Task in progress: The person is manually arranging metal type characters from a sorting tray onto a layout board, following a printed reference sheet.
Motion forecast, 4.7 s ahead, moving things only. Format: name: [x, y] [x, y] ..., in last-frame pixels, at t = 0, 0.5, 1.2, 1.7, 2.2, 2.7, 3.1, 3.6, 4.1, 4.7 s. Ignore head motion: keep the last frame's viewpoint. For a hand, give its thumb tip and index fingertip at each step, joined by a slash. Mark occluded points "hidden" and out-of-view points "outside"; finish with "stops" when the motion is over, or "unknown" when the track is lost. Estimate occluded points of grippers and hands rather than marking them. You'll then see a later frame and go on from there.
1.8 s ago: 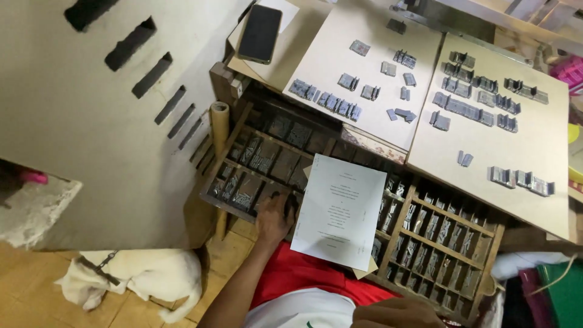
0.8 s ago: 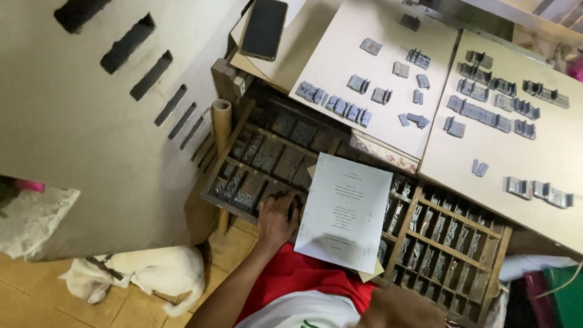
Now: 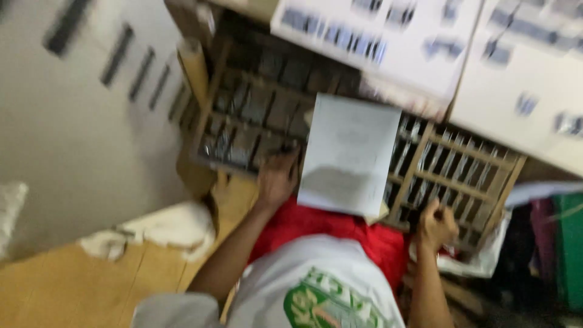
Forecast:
left hand: [293, 165]/[298, 150] [292, 162]/[297, 149] [334, 157]/[339, 137] [330, 155]/[343, 136] [330, 159]/[340, 140] [330, 158]/[340, 145] [332, 157]/[339, 146] [338, 154]/[344, 148] [342, 156]/[345, 150] [336, 158]/[344, 147]

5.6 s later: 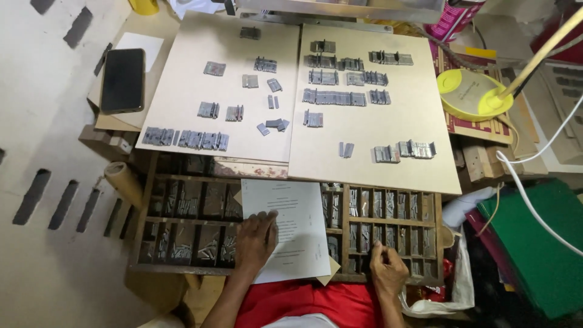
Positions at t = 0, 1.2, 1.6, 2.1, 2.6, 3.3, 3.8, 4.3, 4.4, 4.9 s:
thin metal type piece: hidden hidden hidden hidden hidden [423, 246] [415, 252] [390, 269] [386, 272] hidden
left hand: [272, 227]/[274, 213] [273, 227]/[275, 214] [271, 226]/[272, 215] [278, 225]/[281, 216] [277, 226]/[280, 220] [280, 229]/[283, 221] [359, 266]/[367, 261] [383, 270]/[389, 267] [381, 274]/[386, 271] [324, 250]/[329, 238]
right hand: [378, 247]/[378, 253] [381, 246]/[381, 253] [379, 244]/[379, 250] [383, 265]/[384, 268] [416, 244]/[417, 235] [423, 247]/[423, 244] [416, 257]/[422, 252] [394, 271]/[398, 261] [390, 272]/[391, 264] [427, 228]/[426, 229]

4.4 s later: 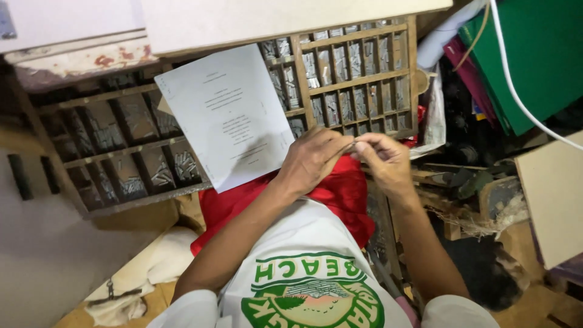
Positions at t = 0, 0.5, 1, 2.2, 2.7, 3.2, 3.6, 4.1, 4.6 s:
thin metal type piece: hidden hidden hidden hidden hidden hidden hidden [319, 62] [325, 125]
left hand: [347, 148]/[352, 144] [281, 140]/[282, 125] [256, 147]/[259, 134] [310, 139]/[322, 130] [307, 142]/[316, 135] [301, 150]/[307, 145] [276, 153]/[280, 145] [280, 150]/[281, 143] [303, 140]/[304, 131]
right hand: [356, 142]/[357, 134] [397, 79]/[396, 81] [369, 30]/[367, 29] [340, 134]/[340, 129] [338, 137]/[336, 132] [313, 135]/[312, 141] [322, 89]/[313, 60] [318, 67]/[317, 65] [336, 122]/[334, 116]

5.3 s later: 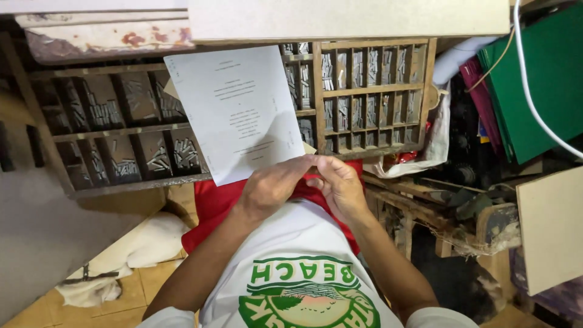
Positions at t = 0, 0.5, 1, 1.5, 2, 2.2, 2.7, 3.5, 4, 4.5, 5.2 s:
small grey metal type piece: hidden hidden hidden [373, 129] [335, 162] [331, 163] hidden hidden outside outside hidden
left hand: [302, 168]/[312, 161] [292, 167]/[297, 163] [301, 165]/[301, 149] [305, 172]/[295, 152] [302, 170]/[296, 149] [302, 172]/[298, 152] [301, 184]/[314, 165] [255, 186]/[243, 165] [176, 158]/[164, 141] stops
right hand: [320, 160]/[312, 160] [391, 125]/[386, 117] [382, 121]/[384, 113] [375, 127]/[380, 126] [338, 163]/[341, 156] [338, 164]/[339, 158] [331, 165]/[330, 169] [293, 180]/[284, 175] outside outside outside

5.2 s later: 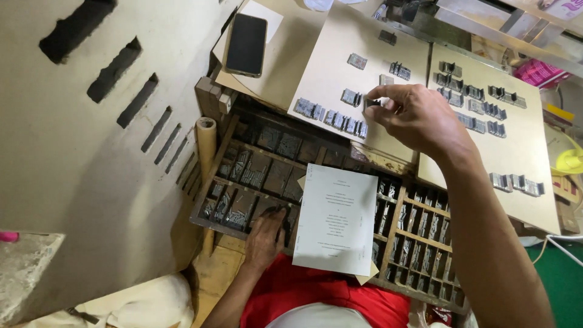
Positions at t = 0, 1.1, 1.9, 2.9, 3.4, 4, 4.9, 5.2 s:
right hand: [375, 116]/[370, 100] [394, 112]/[388, 83] [383, 138]/[374, 117] [363, 114]/[359, 66] [389, 116]/[382, 70] [386, 127]/[386, 82] [365, 111]/[370, 69] [360, 116]/[364, 71]

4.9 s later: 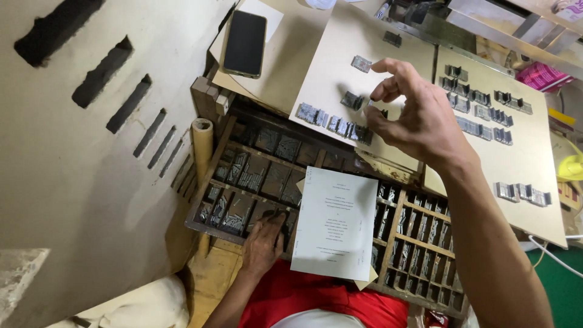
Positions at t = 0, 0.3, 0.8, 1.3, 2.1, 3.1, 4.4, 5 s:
flat grey metal spacer: hidden hidden hidden [400, 132] hidden [387, 118] [384, 119] hidden
right hand: [370, 114]/[375, 70] [364, 119]/[369, 72] [374, 103]/[376, 79] [410, 146]/[399, 131] [376, 104]/[376, 106] [393, 131]/[393, 94] [395, 115]/[398, 96] [370, 109]/[370, 107]

